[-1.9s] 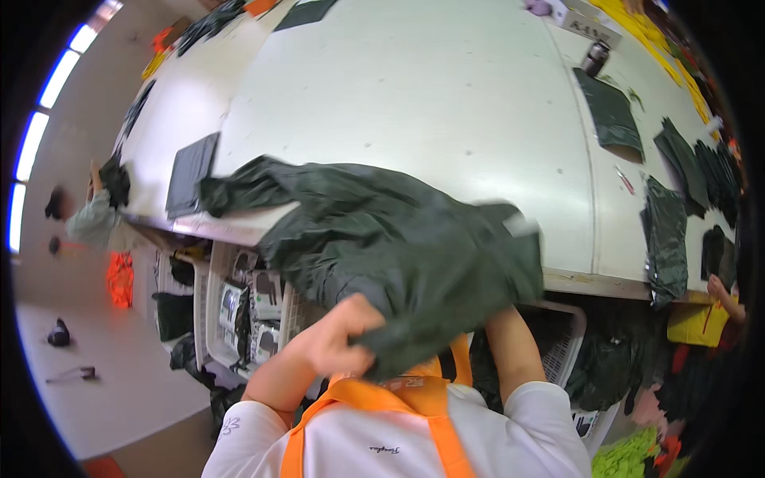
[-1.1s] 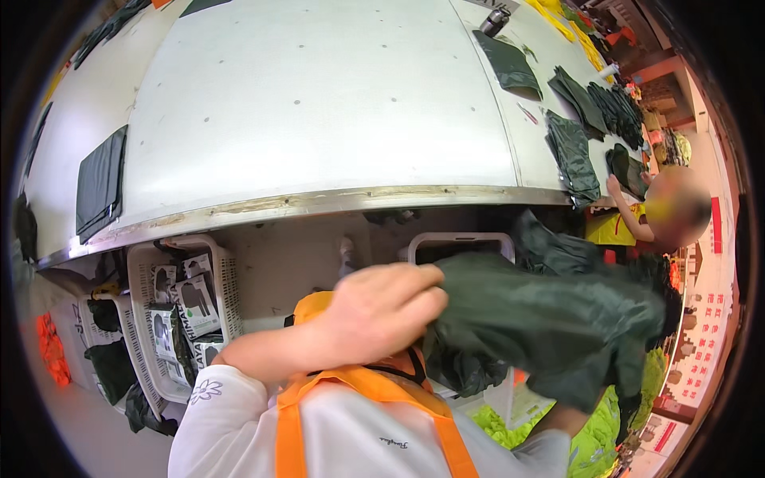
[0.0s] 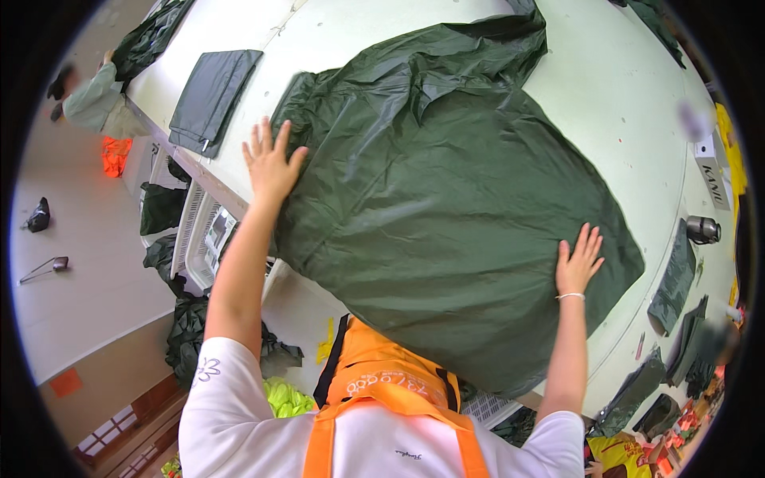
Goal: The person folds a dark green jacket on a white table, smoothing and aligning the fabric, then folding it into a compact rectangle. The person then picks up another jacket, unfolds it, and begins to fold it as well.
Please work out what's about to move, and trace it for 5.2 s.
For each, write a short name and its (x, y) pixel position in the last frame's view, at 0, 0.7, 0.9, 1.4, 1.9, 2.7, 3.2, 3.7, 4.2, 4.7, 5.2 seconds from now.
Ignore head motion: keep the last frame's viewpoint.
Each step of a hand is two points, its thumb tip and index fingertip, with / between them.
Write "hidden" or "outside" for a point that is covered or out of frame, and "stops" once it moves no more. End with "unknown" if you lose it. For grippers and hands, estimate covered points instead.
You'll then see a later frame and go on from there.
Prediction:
dark green jacket: (448, 209) (408, 159) (402, 174) (437, 207) (456, 190) (452, 197) (463, 155) (452, 165) (446, 191) (446, 180) (468, 198)
left hand: (303, 149)/(286, 119) (325, 80)/(310, 52) (300, 75)/(282, 51) (249, 185)/(255, 188) (257, 225)/(263, 225) (197, 198)/(208, 191) (288, 121)/(283, 117) (272, 152)/(265, 147) (285, 184)/(269, 181) (283, 180)/(267, 177) (267, 190)/(272, 169)
right hand: (564, 242)/(589, 225) (476, 207)/(488, 172) (484, 238)/(504, 210) (550, 356)/(547, 362) (489, 377)/(521, 361) (591, 362)/(597, 356) (609, 299)/(597, 301) (605, 327)/(601, 329) (573, 339)/(579, 340) (356, 281)/(380, 249) (595, 302)/(618, 303)

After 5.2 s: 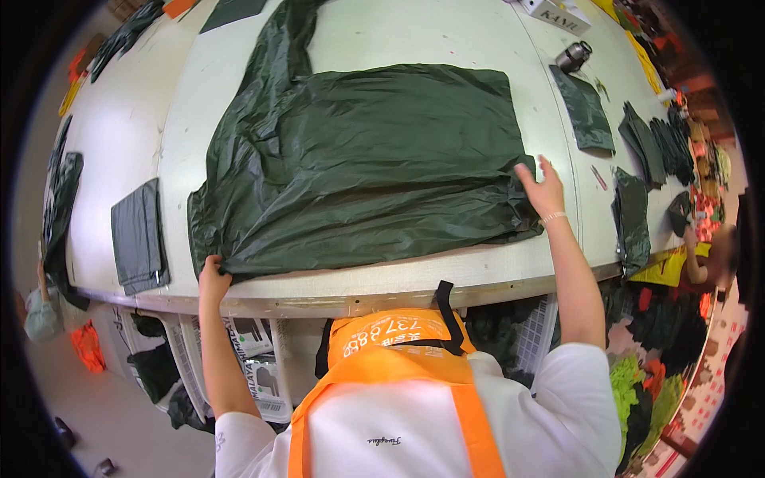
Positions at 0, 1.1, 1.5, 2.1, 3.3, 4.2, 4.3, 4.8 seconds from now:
dark green jacket: (365, 173) (362, 182) (378, 192) (357, 217) (371, 223) (360, 207) stops
small pink thread snips: (599, 177) (599, 177) (599, 177) (599, 177) (594, 181) (345, 253) (333, 251) (344, 234)
left hand: (224, 275)/(218, 258) (287, 226)/(276, 193) (264, 102)/(231, 103) (196, 242)/(189, 230) (316, 254)/(311, 243) (319, 244)/(319, 241) (319, 244)/(318, 240) (312, 248)/(310, 245)
right hand: (521, 171)/(542, 159) (488, 197)/(491, 170) (462, 95)/(447, 71) (531, 173)/(513, 147) (595, 182)/(598, 180) (353, 256)/(357, 242) (344, 253)/(347, 241) (355, 239)/(360, 227)

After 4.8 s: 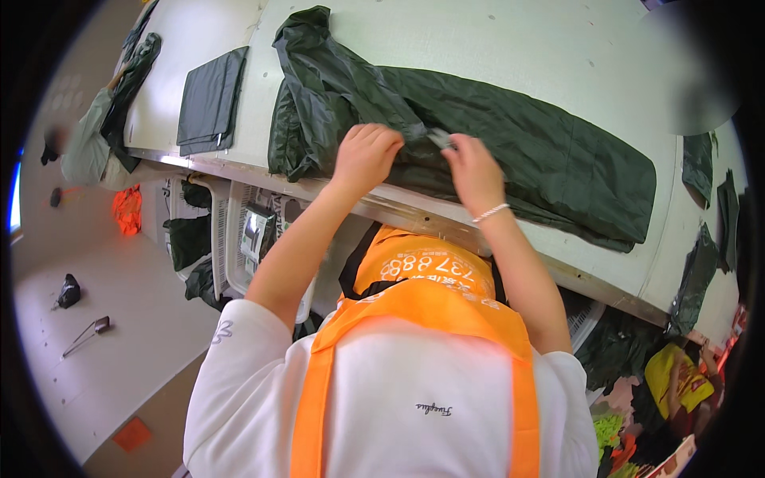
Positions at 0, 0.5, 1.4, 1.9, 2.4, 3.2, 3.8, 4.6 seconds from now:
dark green jacket: (454, 134) (450, 149) (435, 135) (456, 145) (471, 154) (479, 164) (470, 154) (461, 143)
small pink thread snips: (440, 139) (667, 209) (671, 220) stops
left hand: (398, 145)/(397, 141) (320, 278)/(313, 287) (474, 230)/(504, 219) (314, 87)/(300, 67) (316, 74)/(313, 62) (417, 140)/(400, 92) (355, 104)/(337, 78) (546, 187)/(555, 140)
right hand: (447, 151)/(455, 142) (664, 211)/(669, 214) (539, 144)/(571, 89) (707, 340)/(711, 334) unknown

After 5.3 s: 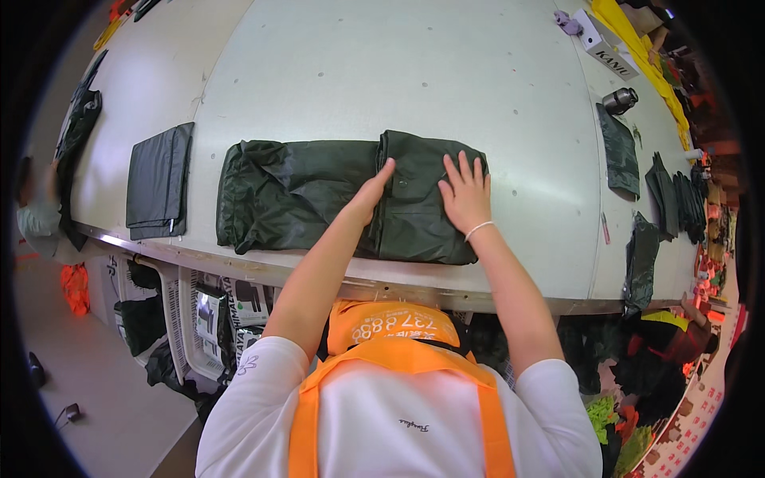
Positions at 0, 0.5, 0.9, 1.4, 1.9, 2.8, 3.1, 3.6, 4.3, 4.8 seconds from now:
dark green jacket: (359, 197) (364, 197) (351, 198) (342, 197) (430, 207) (442, 217) (446, 218) (448, 213) (234, 70) (204, 53)
left hand: (398, 168)/(406, 180) (403, 179)/(406, 184) (365, 185)/(344, 170) (240, 212)/(245, 206) (450, 254)/(454, 247) (459, 282)/(451, 271) (461, 285)/(457, 271) (466, 282)/(462, 267) (232, 202)/(215, 189) (234, 204)/(218, 188)
right hand: (442, 184)/(447, 158) (434, 232)/(443, 199) (405, 208)/(409, 172) (388, 223)/(387, 177) (506, 143)/(465, 151) (455, 167)/(462, 151) (453, 170)/(461, 171) (509, 217)/(510, 215) (283, 61)/(295, 68) (261, 61)/(270, 65)

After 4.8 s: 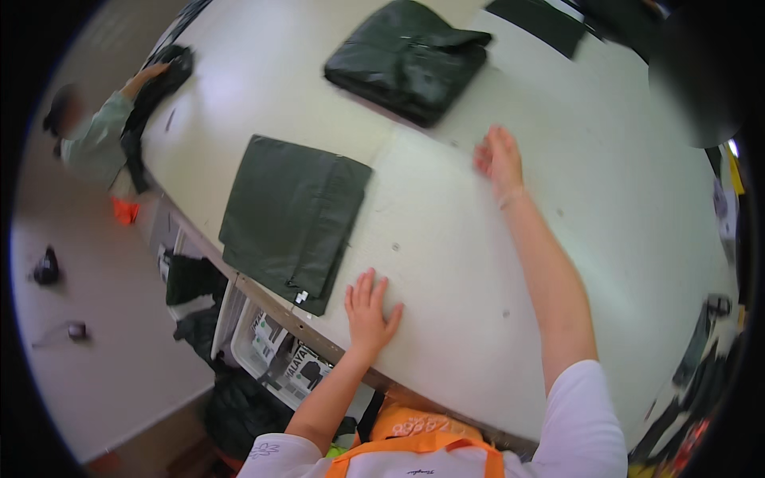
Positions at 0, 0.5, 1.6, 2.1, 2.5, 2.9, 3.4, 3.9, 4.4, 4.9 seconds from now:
dark green jacket: hidden (551, 460) (535, 436) outside outside outside outside outside outside outside
left hand: (398, 305)/(384, 279) (468, 311)/(469, 286) (570, 443)/(590, 445) outside/(533, 472) outside outside outside outside outside outside
right hand: (492, 131)/(491, 132) (530, 461)/(533, 458) (504, 445)/(504, 440) outside outside outside unknown

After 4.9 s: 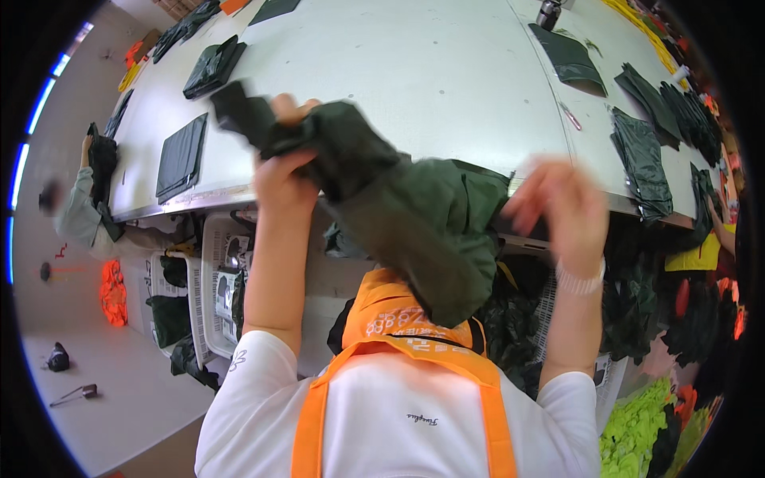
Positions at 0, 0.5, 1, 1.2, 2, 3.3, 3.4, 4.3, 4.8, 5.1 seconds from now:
dark green jacket: (400, 209) (338, 249) (424, 239) (324, 238) (367, 115) (352, 104) (355, 111) (346, 105) (360, 99) (367, 113)
left hand: (312, 154)/(291, 115) (134, 262)/(166, 213) (284, 243)/(275, 241) (180, 233)/(204, 239) (294, 64)/(290, 65) (364, 100)/(373, 98) (361, 107)/(364, 106) (330, 115)/(342, 110) (315, 70)/(306, 66) (378, 103)/(376, 94)
right hand: (530, 201)/(506, 182) (453, 226)/(454, 211) (634, 230)/(658, 210) (707, 298)/(722, 252) (460, 41)/(474, 42) (421, 62)/(414, 67) (431, 76)/(432, 80) (421, 88)/(415, 86) (444, 80)/(446, 80) (443, 64)/(446, 68)

